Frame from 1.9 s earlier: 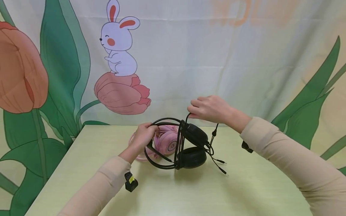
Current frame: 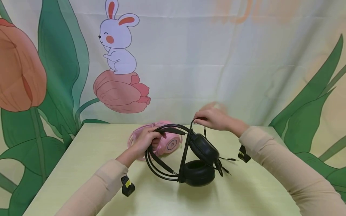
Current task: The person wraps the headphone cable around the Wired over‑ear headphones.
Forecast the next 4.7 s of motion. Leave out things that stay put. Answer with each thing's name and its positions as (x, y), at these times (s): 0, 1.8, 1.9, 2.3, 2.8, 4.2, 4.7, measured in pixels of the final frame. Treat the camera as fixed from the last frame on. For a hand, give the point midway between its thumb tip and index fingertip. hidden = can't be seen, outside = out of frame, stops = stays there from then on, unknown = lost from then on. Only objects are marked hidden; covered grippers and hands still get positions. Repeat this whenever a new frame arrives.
black wired over-ear headphones: (185, 154) (184, 133) (183, 132) (180, 132) (174, 130) (168, 131) (171, 135)
left hand: (160, 133) (154, 121) (153, 121) (152, 122) (146, 121) (142, 122) (146, 125)

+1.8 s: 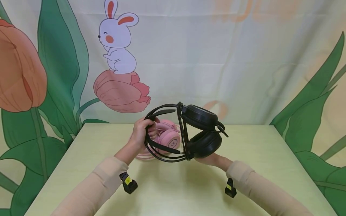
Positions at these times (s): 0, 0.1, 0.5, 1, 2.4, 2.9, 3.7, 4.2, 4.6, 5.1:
black wired over-ear headphones: (184, 132) (183, 132) (180, 132) (174, 129) (168, 131) (171, 134) (174, 138) (175, 139) (177, 140) (179, 141)
left hand: (154, 121) (153, 121) (152, 122) (147, 121) (143, 122) (146, 125) (149, 129) (150, 131) (151, 132) (153, 133)

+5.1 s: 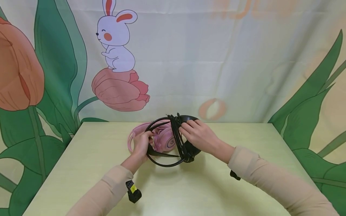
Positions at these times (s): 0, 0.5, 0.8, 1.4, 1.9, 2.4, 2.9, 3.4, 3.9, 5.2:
black wired over-ear headphones: (178, 140) (178, 139) (178, 137) (178, 138) (178, 139) (178, 138) (179, 138) (180, 140) (183, 141) (188, 146)
left hand: (152, 131) (153, 131) (152, 131) (152, 132) (153, 133) (153, 133) (153, 133) (153, 134) (156, 135) (165, 139)
right hand: (179, 126) (180, 125) (180, 126) (177, 132) (179, 136) (178, 141) (179, 146) (180, 147) (182, 149) (189, 153)

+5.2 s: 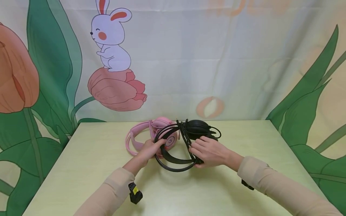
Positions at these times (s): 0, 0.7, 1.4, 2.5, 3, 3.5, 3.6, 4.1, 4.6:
black wired over-ear headphones: (187, 144) (191, 142) (201, 135) (216, 129) (220, 129) stops
left hand: (163, 138) (162, 140) (171, 139) (179, 151) (181, 153) (185, 154) stops
right hand: (187, 152) (191, 149) (199, 142) (207, 136) (209, 135) (211, 135) (210, 135) (208, 132) unknown

